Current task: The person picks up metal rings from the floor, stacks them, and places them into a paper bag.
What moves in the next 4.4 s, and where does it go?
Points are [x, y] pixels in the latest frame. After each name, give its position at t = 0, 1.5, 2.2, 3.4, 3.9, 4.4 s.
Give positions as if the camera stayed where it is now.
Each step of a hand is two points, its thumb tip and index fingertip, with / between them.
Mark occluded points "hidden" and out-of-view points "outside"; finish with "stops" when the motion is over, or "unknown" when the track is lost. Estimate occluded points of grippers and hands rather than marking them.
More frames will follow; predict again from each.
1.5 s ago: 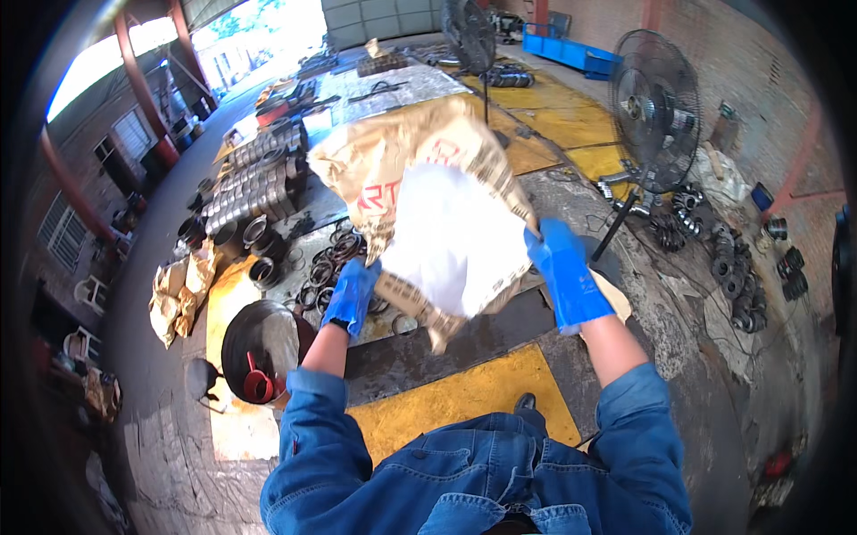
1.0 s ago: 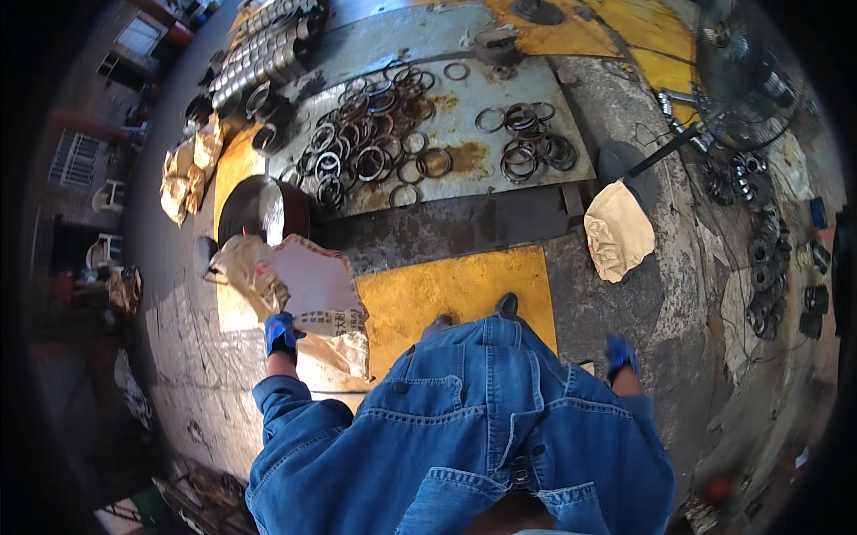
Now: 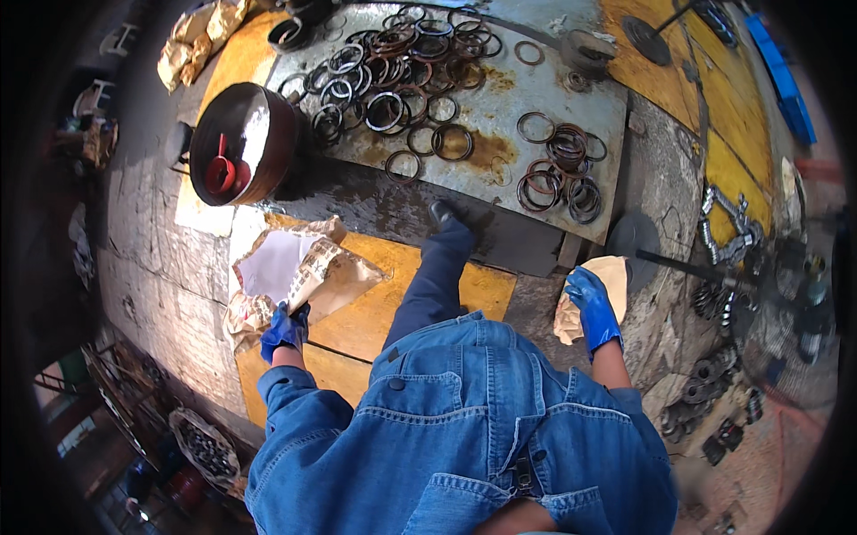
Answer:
brown paper bag: [297, 274] [352, 238] stops
left hand: [280, 303]/[287, 301] [367, 135]/[378, 142] [363, 266]/[375, 264] [369, 182]/[385, 183] [377, 172]/[386, 175] [369, 140]/[377, 142]
right hand: [579, 279]/[575, 271] [427, 106]/[417, 116] [604, 97]/[606, 97] [471, 131]/[474, 140] [444, 109]/[438, 118] [430, 131]/[422, 136]

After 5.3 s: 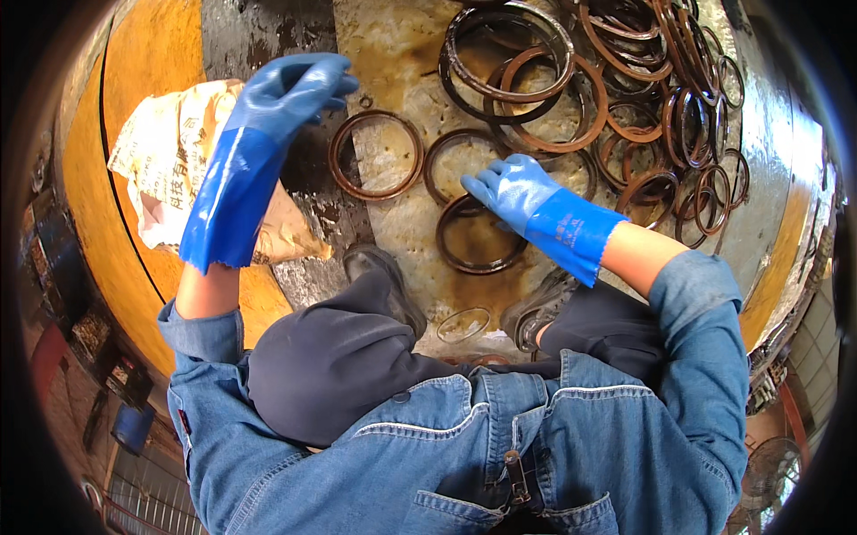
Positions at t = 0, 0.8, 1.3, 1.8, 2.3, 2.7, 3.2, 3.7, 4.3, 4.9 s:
dark brown metal ring: [482, 233] [484, 186] [504, 201] [530, 188] [679, 271] hidden hidden hidden hidden hidden
small rusty metal ring: [466, 167] [473, 164] [507, 198] [527, 186] stops
large shiny metal ring: [509, 53] [509, 53] [509, 53] [509, 53] [509, 53] [509, 53] [509, 53] [505, 81] [702, 43] [742, 58]
left hand: [336, 63]/[340, 62] [264, 112]/[285, 94] [272, 121]/[296, 102] [276, 123]/[294, 108] [278, 96]/[294, 85] [163, 156]/[131, 153] [191, 199]/[152, 214] [181, 191]/[137, 197] [203, 164]/[163, 165] [223, 150]/[193, 145]
right hand: [501, 205]/[469, 177] [498, 193]/[494, 184] [541, 183]/[527, 177] [566, 178]/[572, 172] [670, 301]/[671, 295] [610, 360]/[613, 357] [583, 134]/[550, 81] [537, 148]/[528, 139] [675, 52]/[683, 36] [747, 44]/[741, 35]

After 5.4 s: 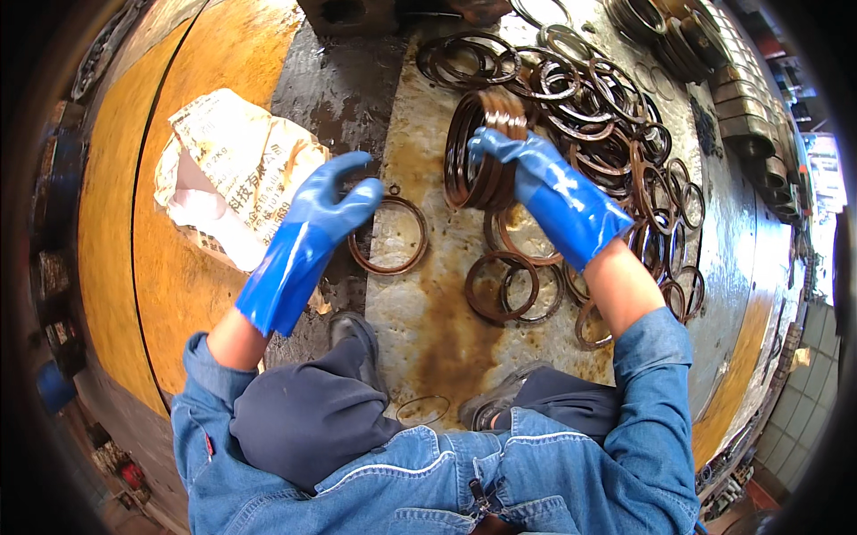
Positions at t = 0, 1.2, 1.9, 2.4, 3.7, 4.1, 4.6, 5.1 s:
brown paper bag: [238, 181] [243, 186] [259, 192] [279, 185] [202, 192] [212, 176] [276, 135] [312, 145]
large shiny metal ring: [485, 150] [447, 160] [255, 153] [279, 142] hidden hidden [268, 106] hidden
left hand: [374, 186]/[360, 158] [181, 204]/[157, 211] [206, 226]/[210, 221] [243, 222]/[245, 222] [173, 244]/[191, 246] [154, 244]/[164, 251] [173, 147]/[180, 164] [209, 115]/[198, 109]
right hand: [484, 147]/[477, 140] [432, 166]/[428, 156] [280, 205]/[277, 189] [320, 184]/[320, 182] [225, 24]/[216, 23] outside/[218, 3] [352, 82]/[363, 79] [406, 261]/[406, 257]

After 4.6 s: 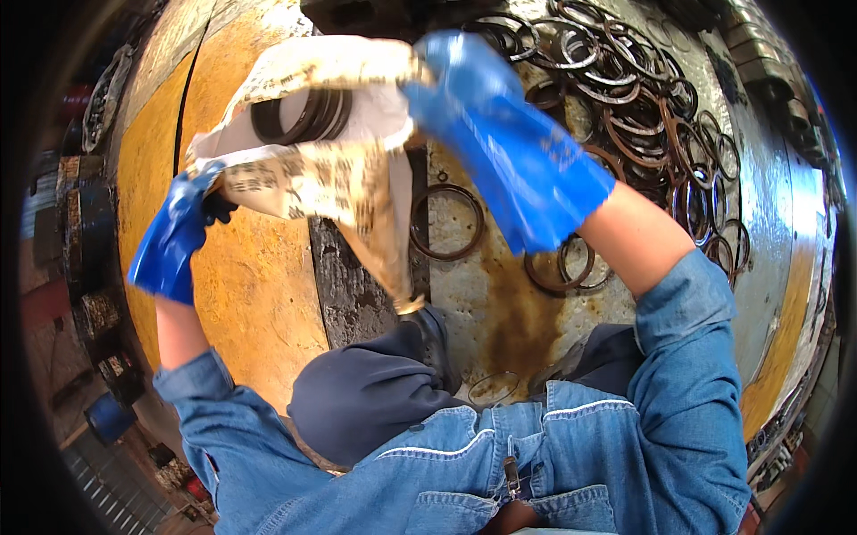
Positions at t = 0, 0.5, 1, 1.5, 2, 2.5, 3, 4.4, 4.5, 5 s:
brown paper bag: [321, 140] [364, 144] [400, 142] [439, 156] [474, 164] [466, 157] [441, 166] [501, 191] stops
small dark brown metal ring: [446, 221] [449, 223] [504, 267] stops
large rusty metal ring: hidden [597, 188] [597, 188] [599, 189] [719, 145] [703, 151] [723, 152] [539, 158] [550, 157] [546, 166]
left hand: [215, 169]/[225, 184] [244, 133]/[231, 130] [383, 187]/[348, 170] [430, 192]/[398, 198] [451, 199]/[418, 200] [445, 208]/[416, 213] [432, 208]/[406, 215] [518, 111]/[478, 93] [531, 115]/[486, 95] [517, 139]/[478, 145]
right hand: [391, 80]/[398, 75] [462, 243]/[462, 239] [573, 259]/[568, 251] [588, 229]/[582, 223] [674, 148]/[664, 152] [653, 161]/[668, 138] [715, 128]/[704, 127] [511, 143]/[499, 144] [507, 146]/[496, 149] [523, 142]/[510, 147]

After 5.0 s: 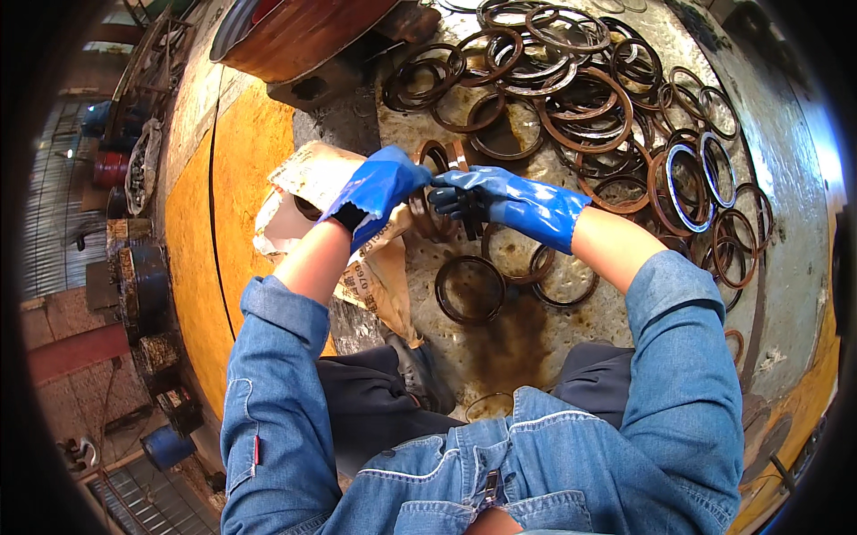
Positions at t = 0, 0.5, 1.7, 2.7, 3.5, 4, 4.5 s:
brown paper bag: [328, 221] [328, 221] [328, 221] [310, 240] [335, 232] [327, 242] [366, 165]
large rusty metal ring: [449, 191] [525, 102] hidden hidden hidden hidden hidden
large brown metal ring: [431, 191] [470, 213] [450, 139] [291, 188] [298, 223] hidden hidden
left hand: [434, 171]/[406, 186] [448, 206]/[447, 194] [402, 140]/[400, 126] [280, 231]/[243, 224] [277, 254]/[276, 266] [262, 226]/[261, 230] [242, 157]/[251, 163]
right hand: [445, 171]/[434, 179] [497, 147]/[507, 152] [670, 431]/[666, 425] [314, 179]/[332, 178] [303, 248]/[303, 241] [623, 175]/[648, 173] [644, 214]/[667, 194]

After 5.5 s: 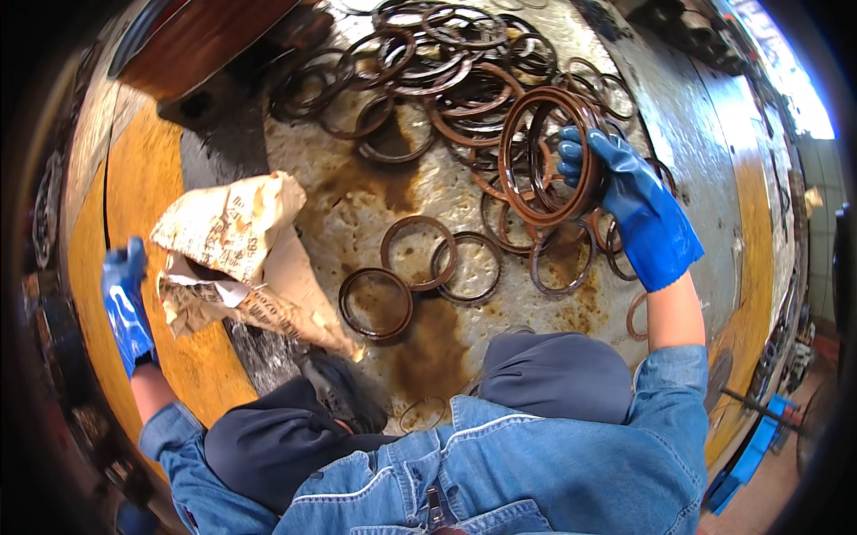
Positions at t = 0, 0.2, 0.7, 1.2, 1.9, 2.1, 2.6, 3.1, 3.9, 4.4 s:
bunch of rusty metal rings: [550, 156] [512, 169] [410, 199] [379, 222] [388, 188] [400, 178] [438, 175] [415, 184] [416, 203] [489, 216]
thin rusty metal ring: [651, 223] [651, 223] [651, 223] [651, 223] [651, 223] [651, 223] [651, 223] [651, 223] [651, 223] [637, 255]
left hand: [145, 235]/[144, 249] [178, 174]/[179, 169] [367, 191]/[374, 196] [381, 188]/[404, 203] [315, 160]/[340, 165] [299, 147]/[328, 154] [315, 159]/[354, 160] [345, 168]/[352, 166] [376, 184]/[377, 187] [442, 198]/[441, 207]
right hand: [595, 133]/[571, 133] [547, 140]/[519, 139] [454, 185]/[436, 182] [390, 248]/[377, 238] [453, 170]/[434, 174] [459, 171]/[435, 188] [500, 148]/[456, 151] [608, 204]/[594, 203] [617, 370]/[630, 364] [609, 281]/[613, 275]

